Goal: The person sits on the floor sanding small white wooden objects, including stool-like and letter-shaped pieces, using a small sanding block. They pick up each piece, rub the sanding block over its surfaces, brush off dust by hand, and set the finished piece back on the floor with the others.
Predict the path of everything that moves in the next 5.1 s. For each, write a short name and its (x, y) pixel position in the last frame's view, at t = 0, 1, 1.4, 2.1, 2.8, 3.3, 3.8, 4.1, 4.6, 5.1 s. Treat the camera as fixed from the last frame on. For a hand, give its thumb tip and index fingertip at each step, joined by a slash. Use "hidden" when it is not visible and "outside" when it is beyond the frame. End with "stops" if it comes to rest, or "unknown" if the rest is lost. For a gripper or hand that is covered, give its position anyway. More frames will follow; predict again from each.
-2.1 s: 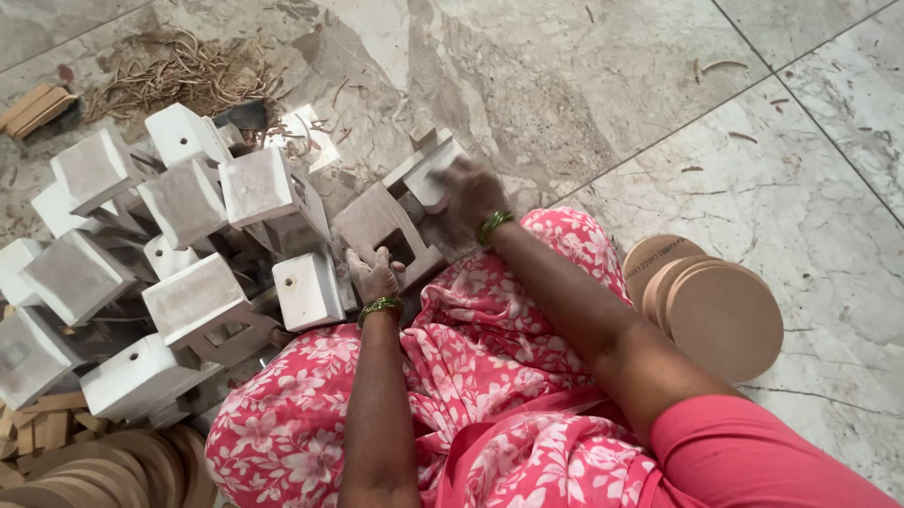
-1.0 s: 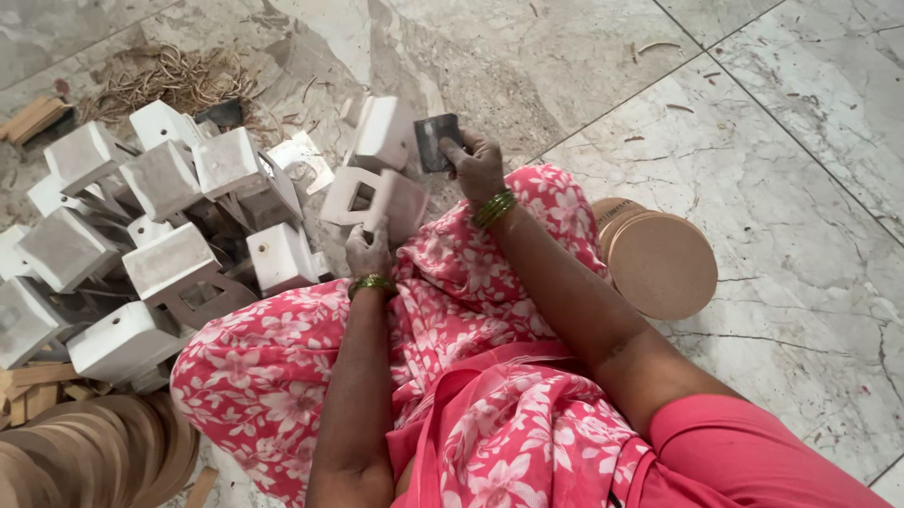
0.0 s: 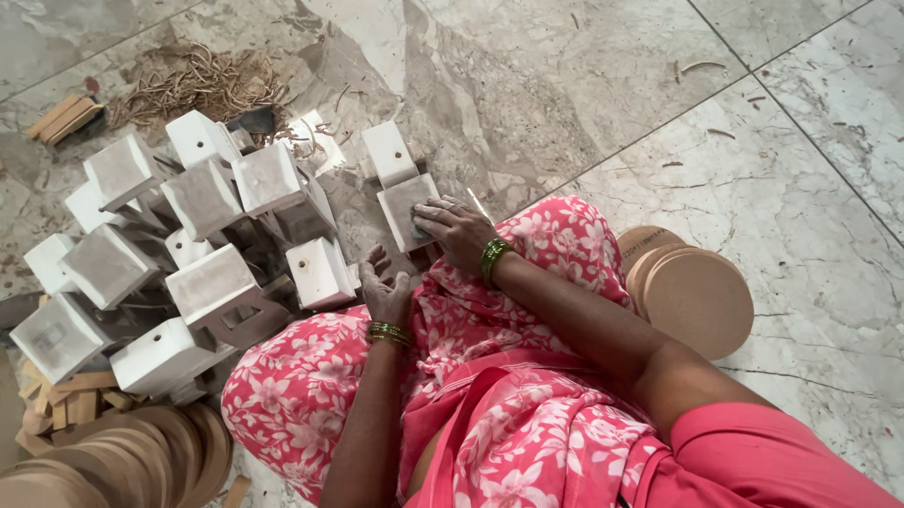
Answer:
white wooden toy engine body: (404, 195) (411, 186) (423, 197) (419, 194) (413, 189) (415, 193) (404, 196) (396, 185) (367, 216) (364, 212)
dark sanding block: (425, 220) hidden hidden hidden hidden hidden (486, 168) (417, 170) hidden hidden
left hand: (401, 270)/(377, 244) (449, 258)/(427, 206) (457, 247)/(437, 204) (460, 249)/(432, 204) (457, 260)/(421, 203) (454, 253)/(435, 211) (401, 260)/(362, 206) (412, 217)/(389, 178) (353, 222)/(350, 213) (361, 221)/(357, 216)
right hand: (437, 233)/(417, 218) (379, 229)/(356, 193) (397, 280)/(370, 246) (376, 258)/(351, 225) (383, 222)/(360, 187) (372, 246)/(346, 216) (479, 124)/(473, 132) (426, 152)/(424, 145) (387, 187)/(379, 179) (376, 196)/(366, 176)

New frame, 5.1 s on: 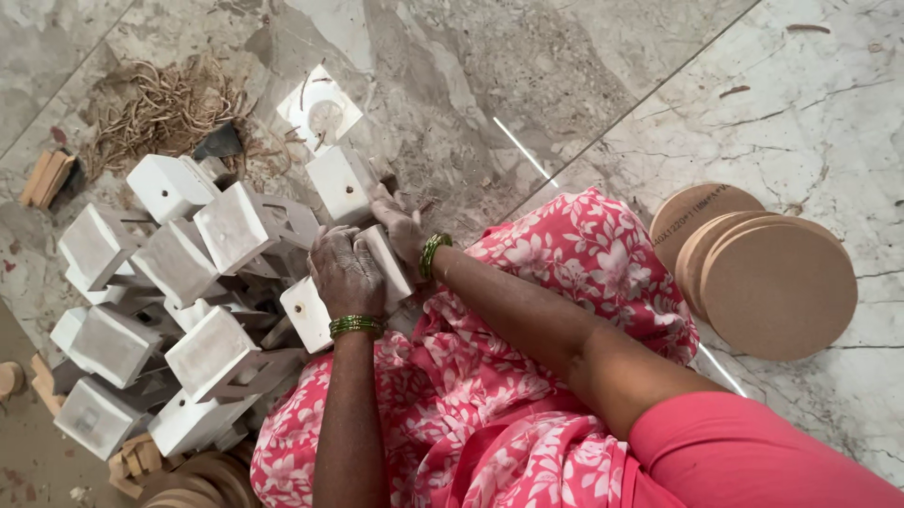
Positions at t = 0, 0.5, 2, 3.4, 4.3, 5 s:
white wooden toy engine body: (363, 229) (362, 223) (359, 200) stops
dark sanding block: hidden hidden hidden hidden (422, 212) (435, 229)
left hand: (361, 240)/(357, 233) (366, 236)/(359, 231) (354, 208)/(344, 205) (368, 198)/(361, 197) stops
right hand: (375, 202)/(362, 178) (379, 198)/(366, 176) (394, 200)/(385, 182) (413, 202)/(407, 216) (417, 209)/(416, 202) (432, 225)/(430, 226)

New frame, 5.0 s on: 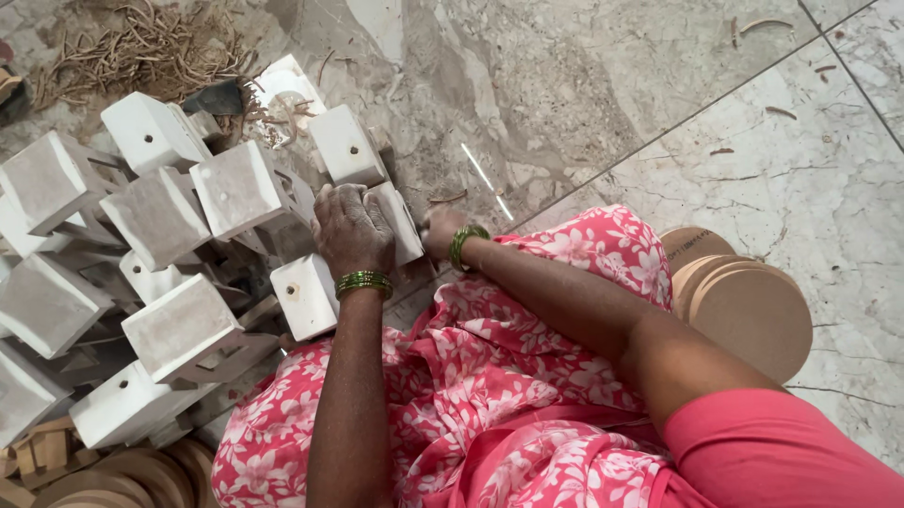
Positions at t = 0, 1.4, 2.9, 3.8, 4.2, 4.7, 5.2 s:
white wooden toy engine body: (367, 186) (369, 189) (426, 187) (373, 219) (368, 237) stops
dark sanding block: (422, 233) (416, 212) (499, 117) (429, 193) (382, 192) (381, 208) (386, 200)
left hand: (370, 195)/(359, 192) (370, 198)/(359, 193) (412, 242)/(387, 143) (374, 158)/(342, 121) (359, 192)/(341, 167) (349, 177)/(330, 143) (355, 175)/(338, 147)
right hand: (420, 228)/(417, 229) (414, 216)/(410, 220) (513, 104)/(508, 95) (429, 182)/(422, 176) (395, 196)/(389, 189) (390, 215)/(389, 210) (391, 207)/(390, 206)

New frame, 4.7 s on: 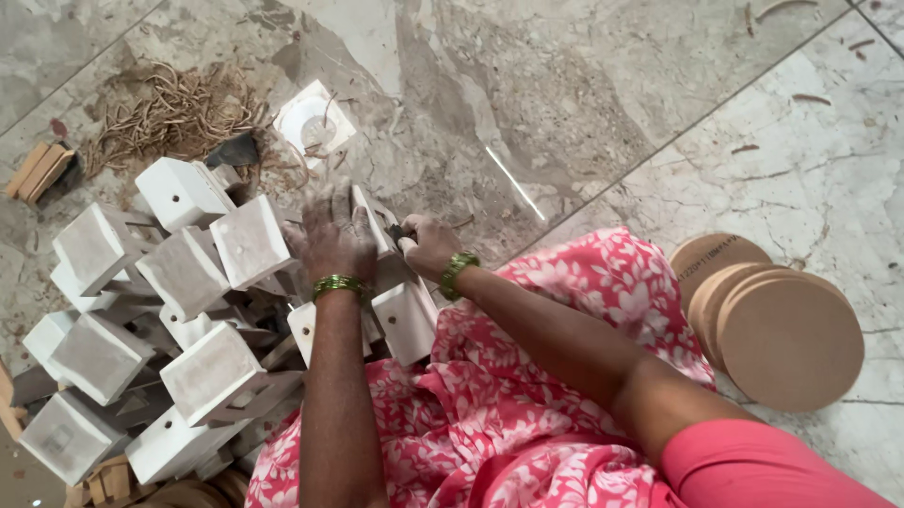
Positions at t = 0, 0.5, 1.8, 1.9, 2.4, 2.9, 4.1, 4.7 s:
dark sanding block: (397, 234) (401, 227) (402, 216) (406, 229) (381, 189) (407, 229) (398, 219) (395, 217)
right hand: (406, 241)/(405, 236) (406, 234)/(405, 232) (400, 226)/(400, 221) (407, 239)/(405, 236) (382, 191)/(377, 191) (408, 238)/(403, 232) (398, 222)/(399, 227) (398, 221)/(394, 222)

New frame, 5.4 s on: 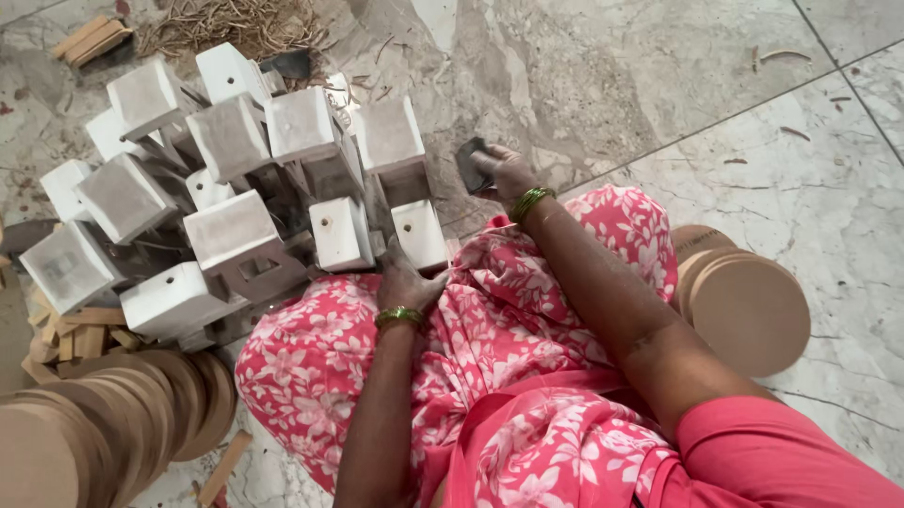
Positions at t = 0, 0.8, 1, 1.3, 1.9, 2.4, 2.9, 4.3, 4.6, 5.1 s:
dark sanding block: (473, 165) (463, 239) (452, 216) (457, 248) (449, 252) (443, 258) (440, 211) (484, 179) (477, 176) (468, 173)
left hand: (446, 271)/(394, 238) (464, 256)/(426, 172) (469, 274)/(425, 179) (466, 277)/(425, 193) (456, 284)/(413, 203) (454, 283)/(412, 208) (458, 283)/(417, 209) (522, 331)/(515, 320) (472, 285)/(475, 269) (398, 236)/(388, 216)
right hand: (472, 157)/(467, 151) (476, 260)/(456, 247) (465, 237)/(446, 224) (468, 262)/(456, 252) (453, 265)/(442, 259) (442, 264)/(435, 262) (434, 223)/(429, 222) (478, 169)/(471, 162) (473, 174)/(469, 166) (462, 189)/(460, 197)

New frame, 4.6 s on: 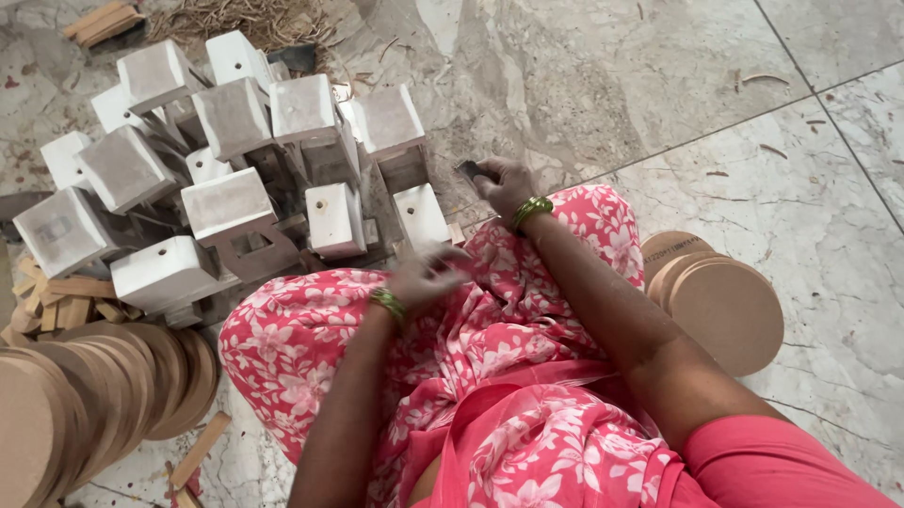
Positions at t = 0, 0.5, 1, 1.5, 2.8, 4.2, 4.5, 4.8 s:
dark sanding block: (470, 174) (462, 171) (445, 195) (380, 237) hidden (385, 210) (397, 259) (388, 208)
left hand: (460, 279)/(464, 263) (390, 228)/(382, 209) (421, 238)/(406, 210) (391, 230)/(382, 222) (392, 246)/(391, 235) (392, 217)/(390, 209) (400, 258)/(399, 244) (395, 214)/(394, 208)
right hand: (467, 172)/(463, 164) (455, 186)/(453, 194) (459, 196)/(452, 187) (422, 223)/(429, 181) (419, 208)/(429, 189) stops

